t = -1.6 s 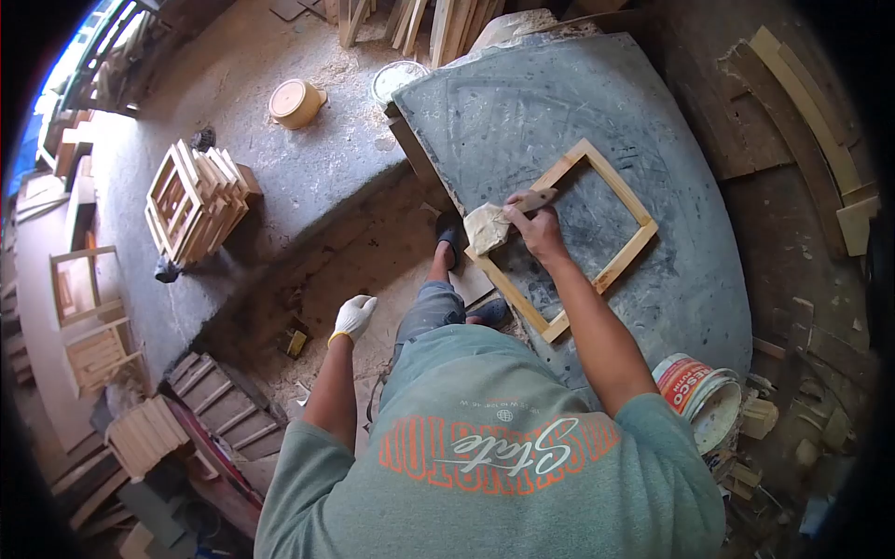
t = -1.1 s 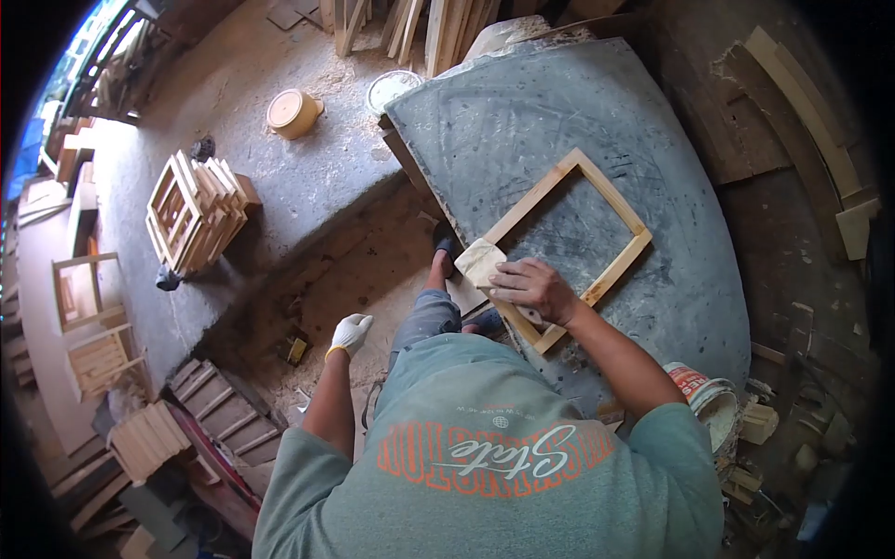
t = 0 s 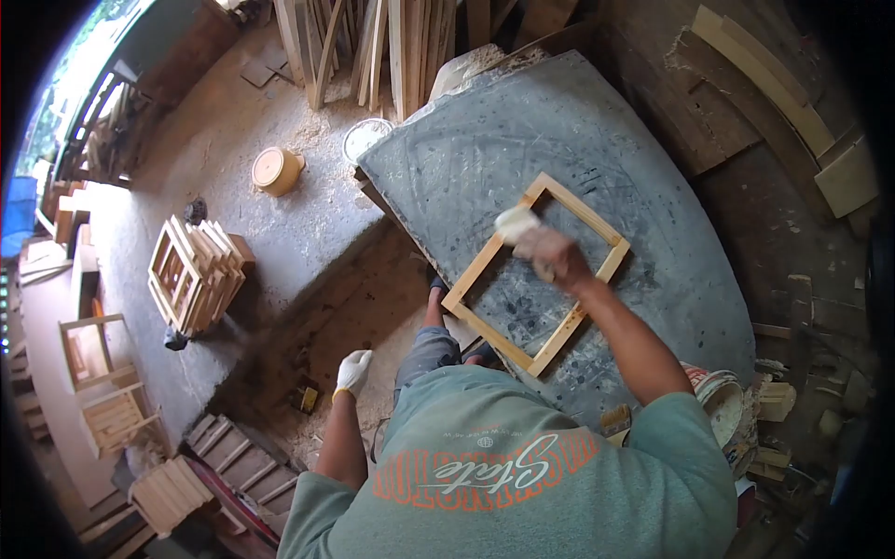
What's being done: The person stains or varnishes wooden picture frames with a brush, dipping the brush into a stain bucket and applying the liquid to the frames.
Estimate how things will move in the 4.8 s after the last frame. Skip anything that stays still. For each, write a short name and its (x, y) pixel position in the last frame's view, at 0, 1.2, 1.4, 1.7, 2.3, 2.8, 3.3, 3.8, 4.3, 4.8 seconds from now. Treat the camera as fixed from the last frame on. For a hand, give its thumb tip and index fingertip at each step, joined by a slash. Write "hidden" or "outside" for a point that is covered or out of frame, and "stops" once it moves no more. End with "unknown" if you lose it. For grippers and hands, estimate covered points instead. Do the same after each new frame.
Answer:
wide brush with pale coated bristles: (527, 235) (562, 192) (560, 199) (565, 211) (608, 238) (631, 265) (564, 379) (610, 390) (715, 420) (721, 421)
coated rectangular wooden frame: (537, 274) (537, 274) (537, 274) (537, 274) (537, 274) (537, 274) (537, 274) (545, 278) (572, 277) (564, 274)
left hand: (371, 353)/(370, 354) (372, 360)/(371, 362) (372, 359)/(371, 361) (373, 354)/(373, 355) (379, 352)/(380, 355) (388, 312)/(394, 316) (443, 305)/(454, 316) (455, 314)/(469, 322) (475, 295)/(487, 291) (531, 277)/(547, 274)
right hand: (534, 253)/(520, 251) (560, 210)/(554, 197) (550, 215)/(547, 201) (556, 228)/(552, 218) (595, 243)/(596, 229) (625, 278)/(624, 264) (563, 398)/(552, 390) (616, 391)/(619, 382) (713, 412)/(716, 410) (748, 413)/(748, 408)

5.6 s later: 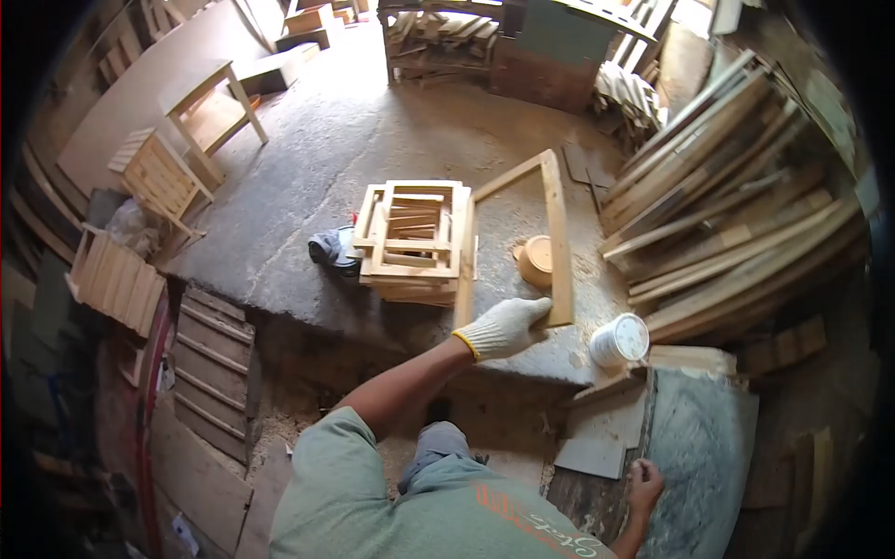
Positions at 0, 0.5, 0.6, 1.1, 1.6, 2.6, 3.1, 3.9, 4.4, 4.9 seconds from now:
coated rectangular wooden frame: (515, 245) (384, 223) (397, 226) (423, 227) (417, 224) stops
left hand: (548, 335)/(543, 316) (451, 203)/(447, 206) (455, 191)/(451, 194) (452, 249)/(444, 230) (417, 255)/(418, 234) (365, 521)/(361, 521) (356, 537)/(357, 543) (409, 217)/(395, 202) (433, 199)/(415, 185) (471, 200)/(465, 194)
right hand: (637, 465)/(637, 464) (586, 435)/(586, 435) (584, 435)/(585, 435) (546, 498)/(546, 499) (561, 482)/(558, 484) (533, 446)/(532, 446) (493, 435)/(494, 436) (590, 397)/(590, 401) (552, 486)/(550, 489) (547, 459)/(546, 463)

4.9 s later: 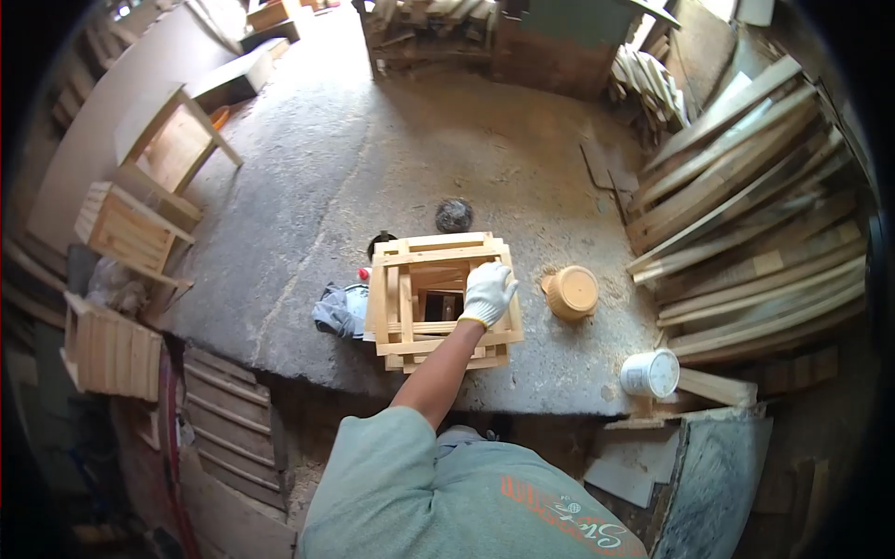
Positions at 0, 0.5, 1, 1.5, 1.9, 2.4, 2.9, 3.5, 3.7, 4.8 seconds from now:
bare rectangular wooden frame: hidden hidden (144, 422) (144, 422) (144, 422) (144, 422) (144, 422) (144, 422) (144, 422) (121, 439)
bare rectangular wooden frame: hidden hidden (148, 423) (148, 423) (148, 423) (148, 423) (148, 423) (148, 423) (148, 423) (120, 440)
left hand: (517, 285)/(509, 274) (344, 508)/(350, 514) outside outside (219, 545)/(227, 547) (69, 384)/(69, 382) (69, 369)/(63, 364) (128, 439)/(132, 444) (141, 424)/(146, 428) (109, 438)/(112, 440)
right hand: (587, 509)/(585, 511) (594, 416)/(595, 417) (368, 454)/(372, 450) (313, 467)/(317, 461) (165, 437)/(170, 436) (189, 427)/(196, 425) (165, 468)/(171, 471) (195, 515)/(199, 519) (175, 508)/(178, 512) (196, 551)/(198, 552)

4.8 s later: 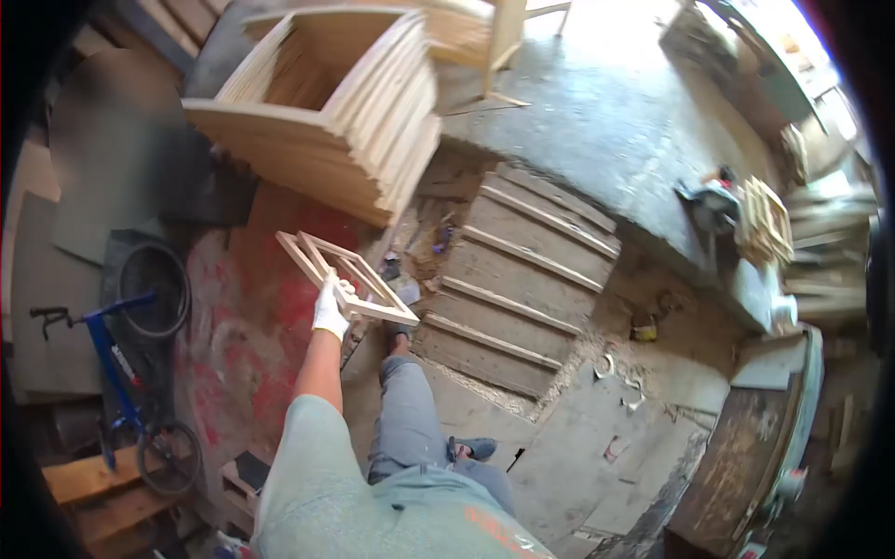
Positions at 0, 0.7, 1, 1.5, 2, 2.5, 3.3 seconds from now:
bare rectangular wooden frame: (358, 277) (763, 399) (799, 422) (825, 433) (831, 432) (825, 447) (835, 419)
bare rectangular wooden frame: (341, 279) (758, 385) (797, 410) (825, 425) (833, 425) (837, 410) (835, 411)
left hand: (328, 271)/(337, 275) (751, 397)/(749, 392) (791, 418)/(790, 415) (818, 438)/(817, 435) (828, 417)/(823, 422) (836, 408)/(832, 410) (836, 414)/(832, 416)
right hand: (504, 485)/(500, 487) (617, 521)/(611, 521) (629, 535)/(623, 533) (756, 473)/(752, 474) (829, 425)/(824, 426) (821, 438)/(819, 439) (831, 421)/(829, 419)

